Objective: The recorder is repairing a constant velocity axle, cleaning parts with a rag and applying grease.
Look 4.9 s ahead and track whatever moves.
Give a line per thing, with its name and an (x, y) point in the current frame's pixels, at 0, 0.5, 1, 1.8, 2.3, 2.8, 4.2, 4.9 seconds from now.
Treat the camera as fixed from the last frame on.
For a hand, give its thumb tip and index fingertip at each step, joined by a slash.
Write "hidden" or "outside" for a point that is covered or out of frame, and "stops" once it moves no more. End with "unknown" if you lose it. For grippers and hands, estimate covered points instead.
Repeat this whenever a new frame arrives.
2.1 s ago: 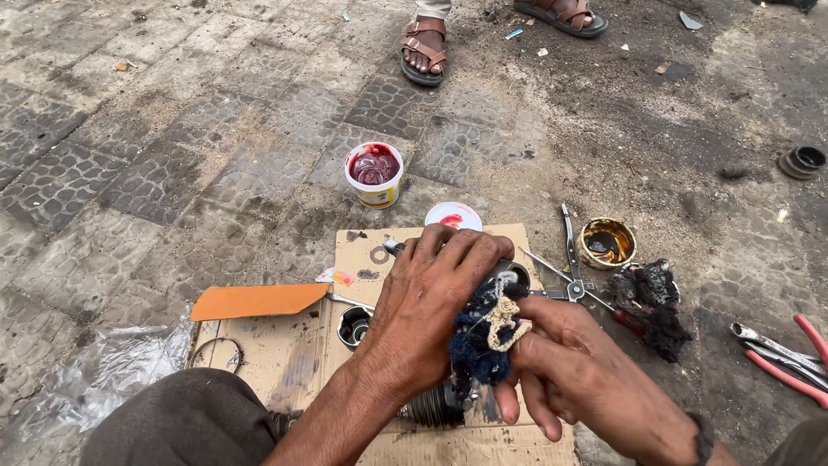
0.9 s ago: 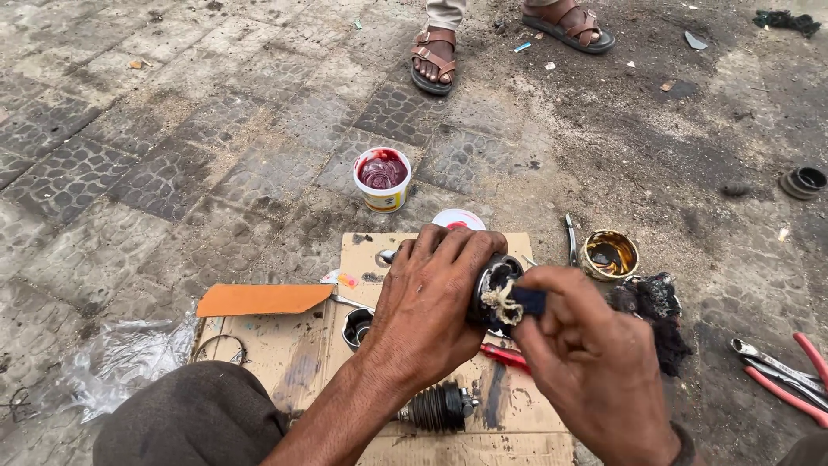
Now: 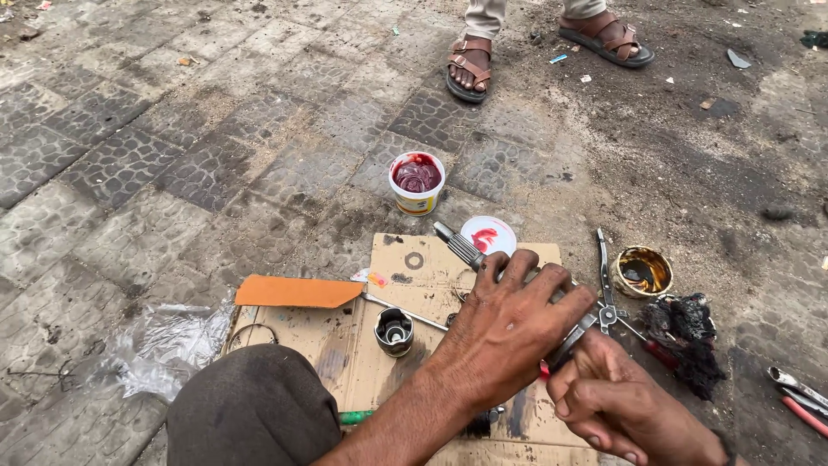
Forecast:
dark blue rag: (545, 361) (545, 373) (557, 351) (600, 294) (610, 270) (535, 243) (630, 284) (600, 225)
metal CV joint housing with splined shaft: (550, 324) (510, 325) (507, 312) (574, 281) (464, 230) (471, 218) (504, 218) (510, 219)
left hand: (555, 322)/(585, 295) (511, 351)/(551, 324) (541, 327)/(561, 298) (537, 253)/(529, 296) (428, 180)/(475, 192) (439, 177)/(483, 180) (466, 166)/(503, 175) (473, 164)/(510, 177)
right hand: (575, 398)/(564, 390) (551, 391)/(565, 366) (553, 373)/(533, 351) (576, 289)/(587, 275) (568, 317)/(573, 264) (515, 262)/(538, 242) (633, 326)/(594, 278) (648, 242)/(640, 228)

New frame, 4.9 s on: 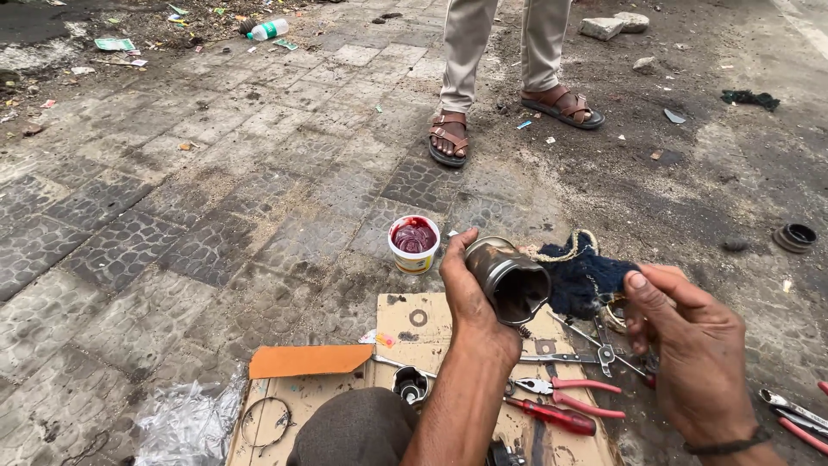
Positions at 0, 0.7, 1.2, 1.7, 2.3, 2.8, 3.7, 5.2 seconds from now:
dark blue rag: (585, 277) (692, 355) (547, 371) (537, 378) (533, 396) (556, 383) (553, 390) (560, 337)
metal CV joint housing with splined shaft: (507, 278) (460, 280) (527, 296) (534, 309) (534, 313) (558, 305) (538, 313) (487, 275)
left hand: (469, 232)/(502, 240) (420, 242)/(454, 243) (496, 258)/(541, 278) (503, 266)/(526, 282) (522, 274)/(520, 290) (543, 257)/(551, 259) (558, 286)/(519, 297) (460, 232)/(486, 236)
right hand: (628, 290)/(619, 277) (766, 271)/(731, 276) (545, 340)/(559, 313) (545, 417)/(535, 333) (549, 407)/(521, 372) (573, 397)/(540, 335) (531, 407)/(556, 387) (602, 360)/(582, 338)

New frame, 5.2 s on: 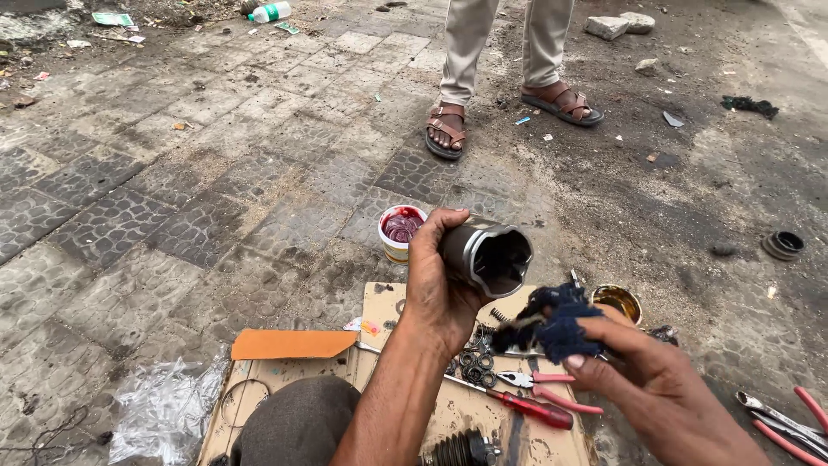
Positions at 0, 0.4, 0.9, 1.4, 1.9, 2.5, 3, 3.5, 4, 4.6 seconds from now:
dark blue rag: (554, 321) (595, 293) (550, 332) (516, 385) (512, 394) (506, 371) (495, 359) (572, 348) (492, 368) (568, 360)
metal CV joint housing with splined shaft: (485, 255) (481, 268) (511, 290) (523, 314) (530, 316) (509, 301) (494, 306) (465, 285) (495, 310) (467, 280)
left hand: (460, 211)/(485, 217) (458, 217)/(486, 234) (508, 248)/(519, 269) (524, 272)/(525, 296) (529, 282)/(529, 309) (508, 269)/(507, 299) (489, 266)/(491, 285) (444, 238)/(461, 249) (493, 279)/(492, 300) (452, 249)/(463, 259)
right hand: (594, 344)/(575, 323) (612, 359)/(596, 330) (588, 327)/(586, 296) (560, 365)/(546, 350) (551, 400)/(553, 368) (520, 399)/(509, 331) (487, 379)/(484, 349) (607, 353)/(586, 329) (507, 390)/(515, 336) (580, 352)/(558, 328)

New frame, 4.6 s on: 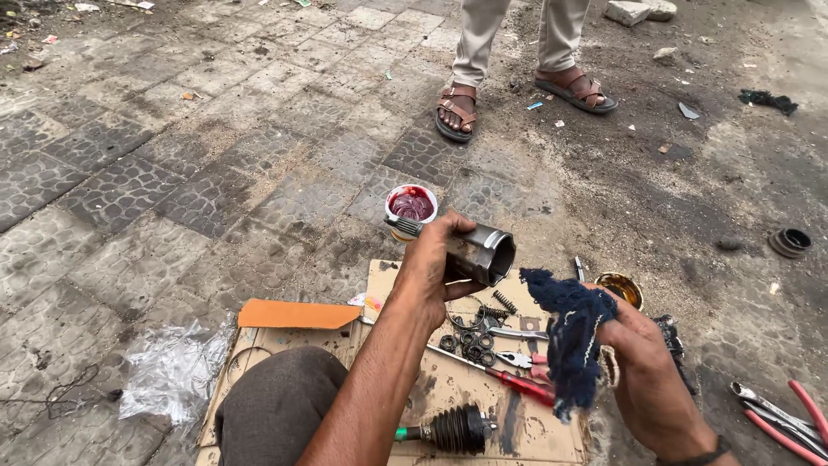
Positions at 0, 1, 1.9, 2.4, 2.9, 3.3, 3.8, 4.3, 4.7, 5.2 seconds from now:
dark blue rag: (572, 334) (502, 345) (569, 318) (574, 314) (605, 306) (528, 300) (522, 301) (532, 273) (516, 288) (566, 311)
metal CV joint housing with splined shaft: (476, 251) (513, 290) (497, 269) (534, 309) (517, 286) (495, 278) (504, 278) (475, 266) (495, 267) (522, 282)
left hand: (464, 220)/(473, 231) (525, 259)/(486, 273) (491, 225)/(501, 253) (536, 268)/(532, 286) (510, 248)/(512, 272) (488, 243)/(506, 273) (495, 246)/(508, 271) (476, 239)/(451, 261) (483, 238)/(447, 261) (526, 254)/(459, 255)
right hand: (585, 327)/(564, 303) (501, 351)/(503, 333) (589, 325)/(573, 301) (551, 319)/(587, 277) (612, 298)/(610, 272) (545, 308)/(543, 283) (538, 315)/(538, 283) (565, 305)/(568, 264) (513, 318)/(512, 285) (583, 267)/(594, 264)

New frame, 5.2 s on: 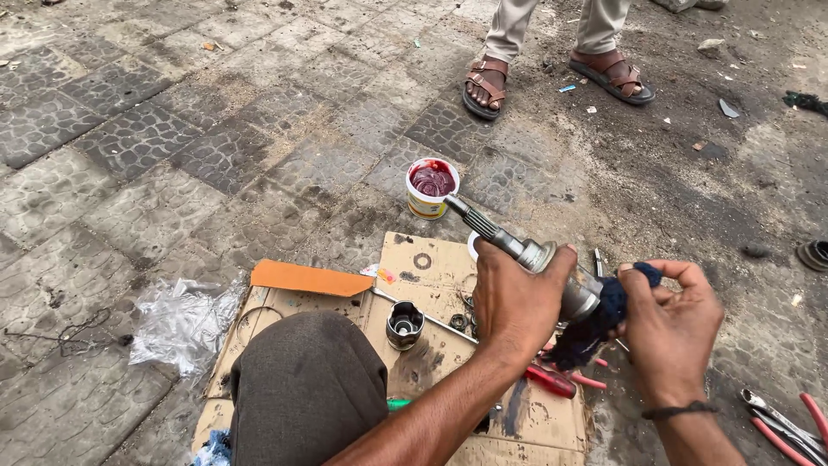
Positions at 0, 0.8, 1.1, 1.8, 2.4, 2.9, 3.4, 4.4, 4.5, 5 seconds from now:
dark blue rag: (603, 315) (608, 327) (696, 301) (643, 307) (680, 304) (554, 301) (537, 332) (552, 329) (558, 320) (743, 274)
metal CV joint housing with splined shaft: (561, 280) (569, 273) (585, 279) (576, 270) (532, 247) (540, 244) (556, 274) (542, 283) (539, 281) (498, 248)
left hand: (571, 251)/(494, 245) (591, 255)/(521, 243) (597, 248)/(530, 244) (557, 226)/(570, 257) (501, 199)/(539, 226) (529, 220)/(549, 240) (541, 234)/(552, 248) (554, 246)/(515, 248) (542, 247)/(511, 255) (479, 208)/(479, 231)
right hand: (628, 271)/(640, 268) (624, 273)/(634, 279) (712, 259)/(722, 264) (658, 289)/(660, 269) (696, 316)/(686, 269) (574, 342)/(578, 292) (548, 321)/(528, 353) (539, 360)/(535, 341) (544, 357)/(540, 336) (757, 308)/(751, 283)

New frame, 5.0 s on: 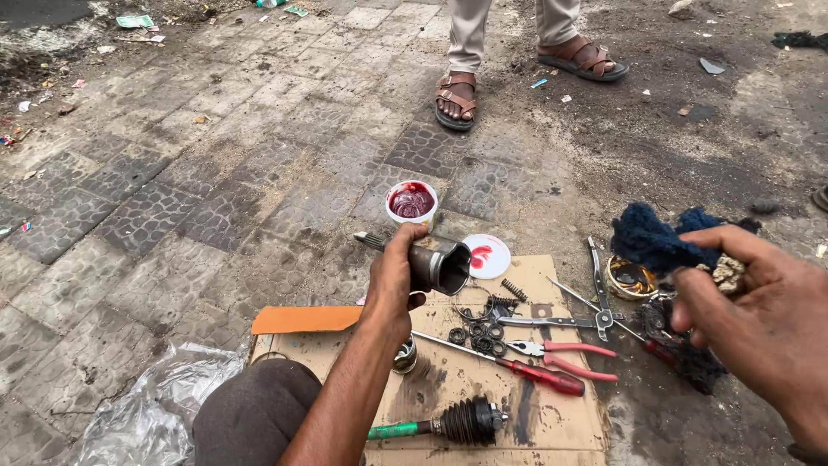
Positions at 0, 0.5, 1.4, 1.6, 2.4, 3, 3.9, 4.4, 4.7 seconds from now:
dark blue rag: (670, 241) (659, 201) (624, 198) (639, 202) (682, 238) (671, 230) (657, 230) (593, 251) (474, 200)
metal CV joint housing with splined shaft: (433, 263) (353, 316) (343, 374) (350, 380) (338, 363) stops
thin wire retaining ring: (472, 300) (472, 300) (472, 300) (472, 300) (472, 300) (457, 280) (412, 271) stops
left hand: (412, 229)/(424, 248) (373, 313)/(327, 302) (356, 355)/(312, 343) (358, 345)/(330, 355) (478, 323)/(479, 319) (440, 283)/(446, 283) (634, 244)/(636, 232) (595, 253)/(580, 223) (456, 186)/(473, 200)
right hand: (689, 271)/(681, 248) (673, 223)/(672, 198) (646, 226)/(638, 196) (655, 228)/(648, 203) (679, 238)/(691, 264) (672, 239)/(673, 252) (659, 213)/(657, 245) (627, 257)/(605, 266) (520, 317)/(521, 317)

